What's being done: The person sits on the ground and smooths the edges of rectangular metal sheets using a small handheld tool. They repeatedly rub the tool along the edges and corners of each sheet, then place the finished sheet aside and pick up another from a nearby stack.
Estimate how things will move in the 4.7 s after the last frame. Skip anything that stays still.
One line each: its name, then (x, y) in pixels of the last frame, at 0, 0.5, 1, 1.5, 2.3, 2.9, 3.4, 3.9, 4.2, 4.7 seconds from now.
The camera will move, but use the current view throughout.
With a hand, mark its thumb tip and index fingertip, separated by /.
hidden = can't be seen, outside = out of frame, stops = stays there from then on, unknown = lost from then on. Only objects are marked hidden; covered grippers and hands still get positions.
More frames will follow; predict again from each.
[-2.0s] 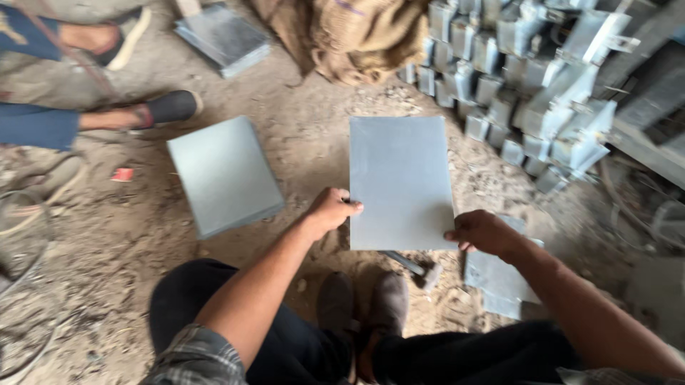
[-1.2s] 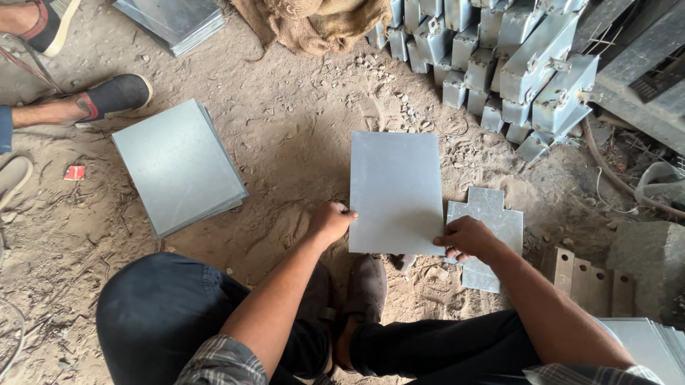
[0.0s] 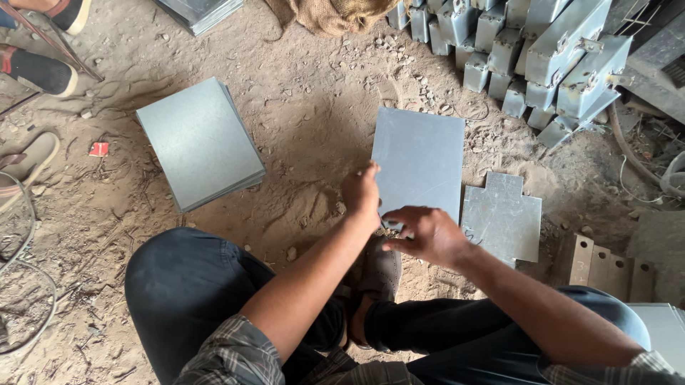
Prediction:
left hand: (374, 163)/(381, 167) (351, 184)/(344, 185) (367, 207)/(355, 202) (363, 211)/(351, 205) (362, 207)/(351, 200) (364, 209)/(363, 204) stops
right hand: (391, 241)/(388, 218) (387, 216)/(389, 224) (386, 220)/(394, 205) (387, 230)/(386, 199) stops

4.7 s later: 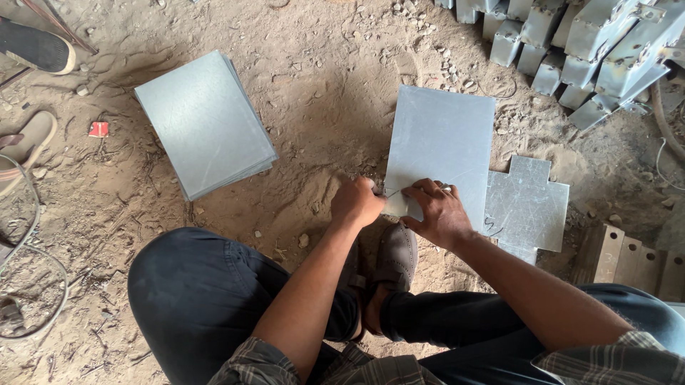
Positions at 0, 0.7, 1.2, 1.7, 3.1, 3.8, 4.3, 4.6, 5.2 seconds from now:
dark ring-shaped disc tool: hidden hidden hidden hidden (403, 187) (443, 175) (436, 189) (428, 195) (432, 191)
left hand: (383, 200)/(373, 193) (385, 198)/(375, 196) (383, 198)/(374, 194) (384, 199)/(374, 195) (399, 157)/(405, 139) (399, 189)/(360, 178) (401, 200)/(399, 199) (404, 198)/(404, 200) (408, 200)/(408, 202)
right hand: (404, 222)/(406, 191) (404, 221)/(407, 192) (404, 221)/(406, 192) (404, 222)/(406, 192) (403, 201)/(411, 166) (438, 176)/(441, 175) (432, 190)/(435, 195) (424, 193)/(427, 201) (428, 189)/(430, 195)

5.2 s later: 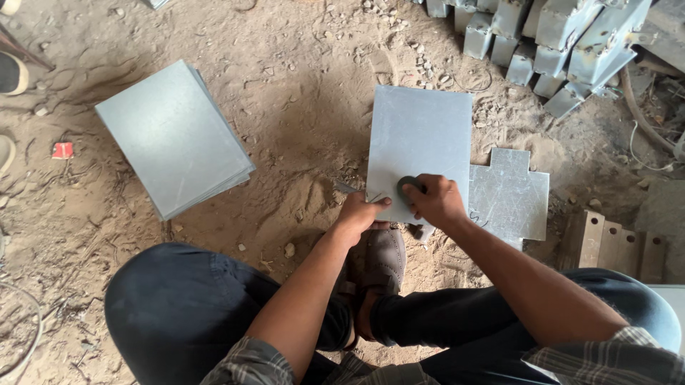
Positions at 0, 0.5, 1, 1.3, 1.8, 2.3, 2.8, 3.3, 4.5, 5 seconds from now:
dark ring-shaped disc tool: (411, 189) (437, 173) (437, 172) (432, 171) (416, 188) (402, 189) (401, 192) (401, 192) (402, 191) (400, 186)
left hand: (388, 200)/(389, 203) (368, 185)/(368, 191) (361, 191)/(358, 193) (354, 194)/(363, 194) (351, 197)/(361, 196) (357, 196)/(363, 197) (357, 195)/(364, 195) (359, 193)/(365, 196) (387, 198)/(389, 201) (386, 197)/(390, 201)
right hand: (407, 188)/(409, 194) (433, 169)/(434, 175) (433, 170)/(436, 173) (430, 170)/(427, 159) (409, 196)/(402, 185) (387, 226)/(391, 188) (389, 224)/(393, 191) (388, 223)/(392, 191) stops

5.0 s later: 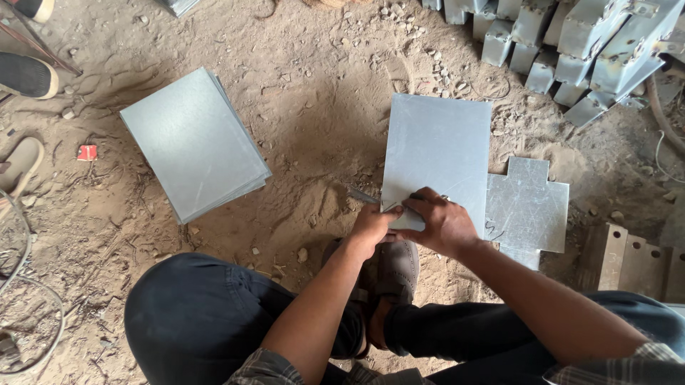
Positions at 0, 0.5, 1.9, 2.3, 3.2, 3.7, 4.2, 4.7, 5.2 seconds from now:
dark ring-shaped disc tool: (415, 199) (421, 203) (424, 202) (420, 219) (423, 210) (425, 198) (420, 242) (421, 204) (417, 195)
right hand: (403, 231)/(406, 203) (420, 205)/(427, 190) (417, 203)/(423, 188) (413, 224)/(417, 212) (418, 213)/(426, 201) (424, 205)/(426, 185) (417, 235)/(417, 221) (417, 209)/(421, 196) (419, 198)/(418, 183)

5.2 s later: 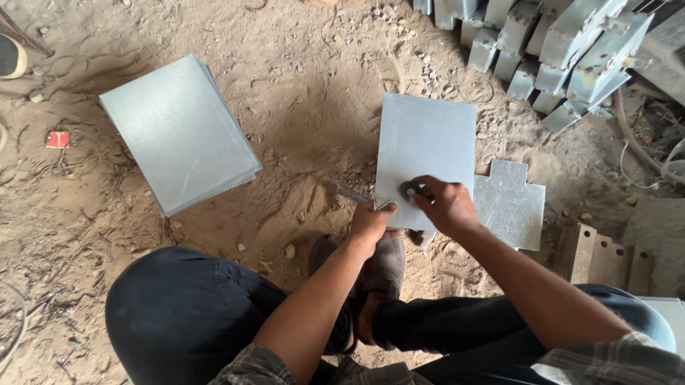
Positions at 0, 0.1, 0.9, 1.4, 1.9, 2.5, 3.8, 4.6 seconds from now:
dark ring-shaped disc tool: (411, 190) (406, 191) (376, 192) (375, 194) (383, 192) (397, 194) (379, 192) (386, 192)
right hand: (413, 194)/(412, 179) (408, 193)/(405, 185) (379, 191)/(377, 186) (377, 192)/(374, 186) (383, 191)/(381, 185) (392, 193)/(390, 188) (380, 191)/(378, 188) (386, 193)/(384, 186)

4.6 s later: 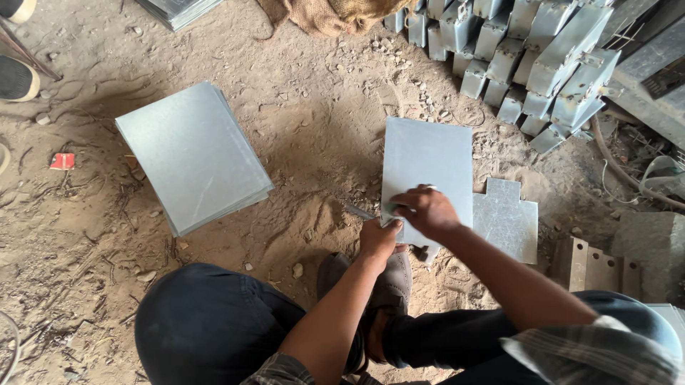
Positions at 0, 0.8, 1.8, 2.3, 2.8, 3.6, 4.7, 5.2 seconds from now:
small square metal template: hidden hidden hidden (388, 226) (389, 226) (386, 223) (383, 219) (383, 171)
dark ring-shaped disc tool: (394, 209) (404, 210) (417, 202) (413, 225) (415, 214) (481, 218) (471, 271) hidden
left hand: (399, 220)/(401, 223) (397, 220)/(398, 223) (395, 218)/(396, 220) (395, 218)/(397, 220) (394, 218)/(398, 219) (400, 226)/(387, 219) (393, 224)/(384, 218) (397, 170)/(382, 150)
right hand: (394, 209)/(391, 203) (396, 208)/(392, 203) (412, 205)/(408, 197) (410, 227)/(415, 219) (410, 215)/(416, 203) (475, 221)/(469, 202) (471, 275)/(455, 254) (465, 267)/(451, 251)

